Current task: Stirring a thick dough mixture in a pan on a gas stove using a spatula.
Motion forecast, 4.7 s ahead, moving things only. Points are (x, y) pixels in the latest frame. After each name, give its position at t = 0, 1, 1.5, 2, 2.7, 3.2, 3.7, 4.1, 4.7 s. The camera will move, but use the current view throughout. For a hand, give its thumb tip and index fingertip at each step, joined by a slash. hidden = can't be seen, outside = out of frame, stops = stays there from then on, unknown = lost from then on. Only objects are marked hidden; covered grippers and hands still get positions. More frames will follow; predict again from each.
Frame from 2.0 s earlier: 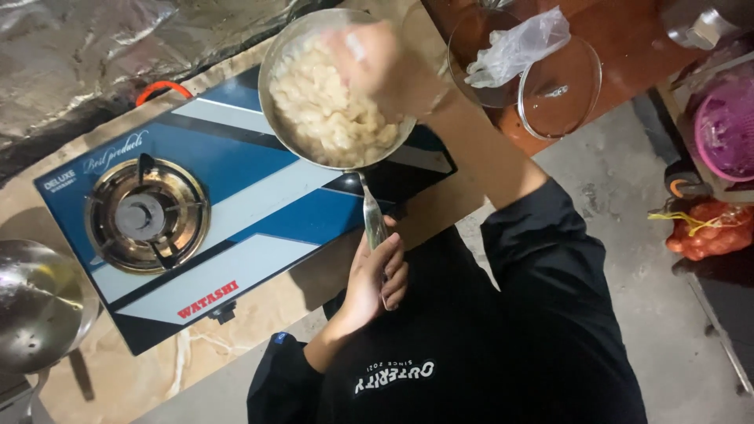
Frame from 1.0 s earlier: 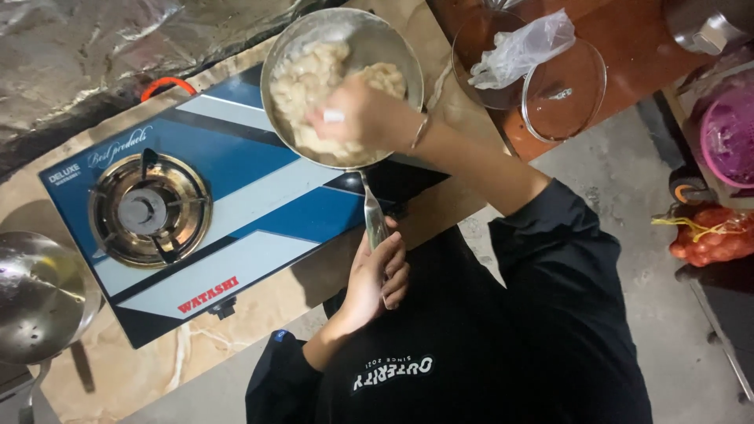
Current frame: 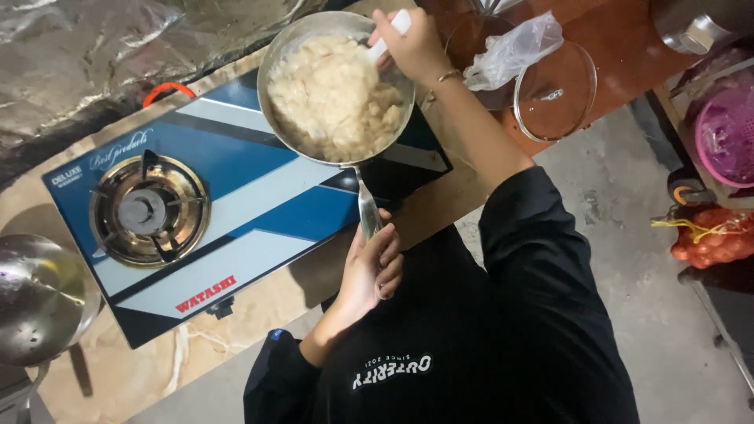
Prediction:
white plastic spatula: (382, 45) (371, 54) (365, 92) (326, 70) (390, 28) (304, 44) (330, 87) (362, 111) (353, 137)
right hand: (372, 18)/(370, 51) (348, 51)/(365, 55) (358, 53)/(354, 81) (307, 60)/(327, 89) (379, 25)/(395, 50) outside/(296, 28) (334, 82)/(316, 81) (362, 123)/(370, 114) (367, 131)/(365, 122)

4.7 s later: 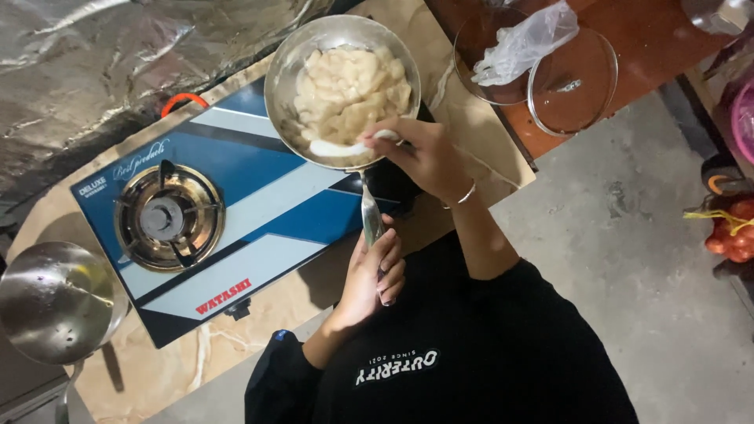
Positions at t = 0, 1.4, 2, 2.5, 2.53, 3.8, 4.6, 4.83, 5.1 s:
white plastic spatula: (351, 146) (378, 138) (346, 94) (358, 75) (358, 76) (347, 94) (339, 89) stops
right hand: (364, 140)/(362, 131) (374, 136)/(377, 132) (341, 70)/(343, 61) (360, 59)/(369, 67) (361, 59)/(370, 68) (339, 87)/(343, 94) (328, 81)/(337, 88) (328, 83)/(337, 90) (326, 86)/(337, 94)

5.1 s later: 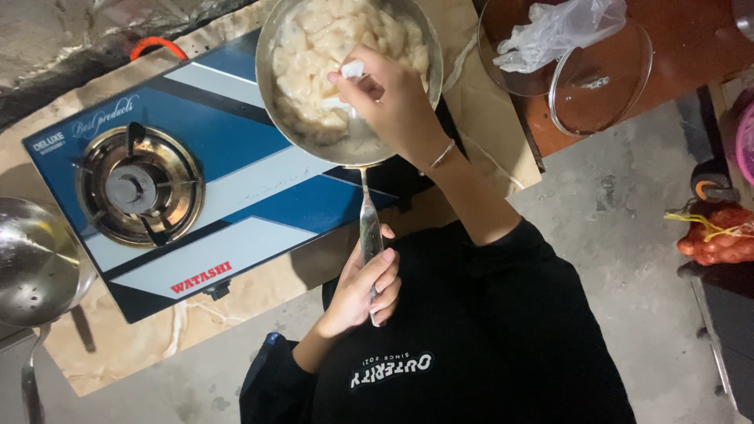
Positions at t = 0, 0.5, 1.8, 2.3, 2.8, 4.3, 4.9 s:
white plastic spatula: (344, 90) (347, 88) (395, 46) (432, 63) (319, 85) (322, 58) (409, 58)
right hand: (332, 79)/(346, 90) (336, 87)/(348, 93) (396, 59)/(399, 52) (429, 42)/(425, 44) (332, 54)/(328, 81) (322, 27)/(315, 46) (391, 45)/(408, 68)

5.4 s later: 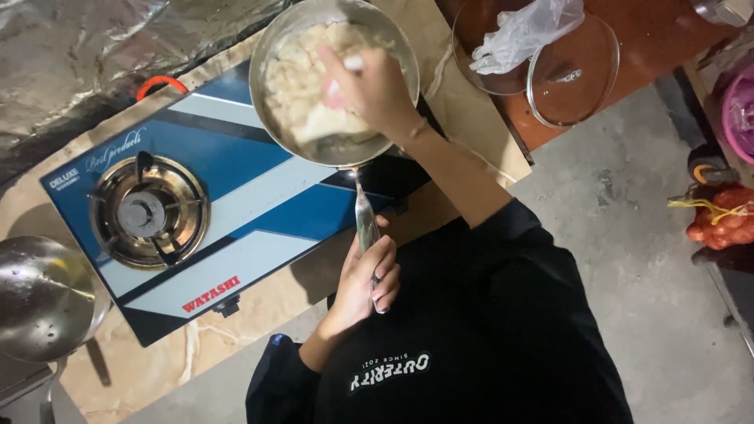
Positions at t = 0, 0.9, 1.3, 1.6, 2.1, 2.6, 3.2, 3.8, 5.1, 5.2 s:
white plastic spatula: (330, 104) (397, 54) (391, 21) (329, 17) (287, 86) (322, 71) (268, 106) (341, 82) (378, 36) (366, 18)
right hand: (323, 55)/(344, 92) (386, 40)/(388, 44) (370, 12)/(378, 35) outside (259, 69)/(274, 71) (320, 88)/(317, 70) (251, 87)/(256, 93) (345, 80)/(332, 76) (386, 31)/(375, 33) (365, 1)/(353, 12)

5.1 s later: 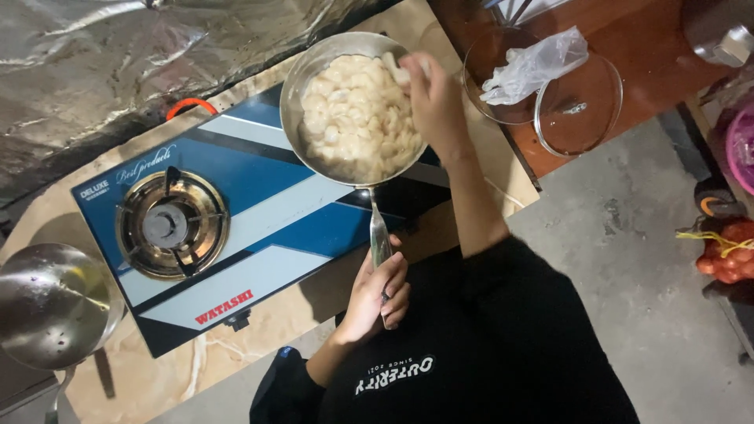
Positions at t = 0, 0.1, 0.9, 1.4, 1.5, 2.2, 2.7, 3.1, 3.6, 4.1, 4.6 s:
white plastic spatula: (398, 69) (388, 53) (353, 130) (400, 68) (409, 65) (343, 104) (365, 107) (421, 74) (361, 129) (389, 105) (399, 72)
right hand: (407, 65)/(395, 67) (388, 39)/(376, 48) (350, 133)/(347, 125) (401, 61)/(401, 67) (405, 62)/(410, 70) (334, 93)/(329, 112) (358, 115)/(360, 103) (409, 67)/(422, 83) (353, 85)/(353, 105) (397, 57)/(397, 77) (413, 95)/(429, 96)

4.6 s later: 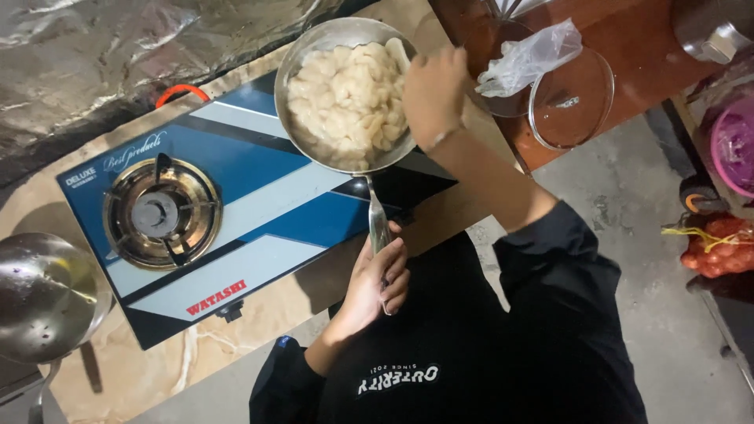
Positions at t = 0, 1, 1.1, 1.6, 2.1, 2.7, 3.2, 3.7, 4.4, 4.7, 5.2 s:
white plastic spatula: (399, 57) (361, 112) (354, 107) (321, 58) (371, 84) (346, 65) (348, 96) (349, 124) (371, 88) hidden hidden
right hand: (413, 80)/(429, 82) (386, 114)/(391, 110) (383, 94)/(393, 101) (354, 38)/(341, 56) (381, 91)/(398, 93) (395, 78)/(383, 55) (414, 93)/(417, 106) (359, 111)/(377, 114) (377, 59)/(412, 65) (426, 49)/(425, 66) (383, 96)/(391, 94)

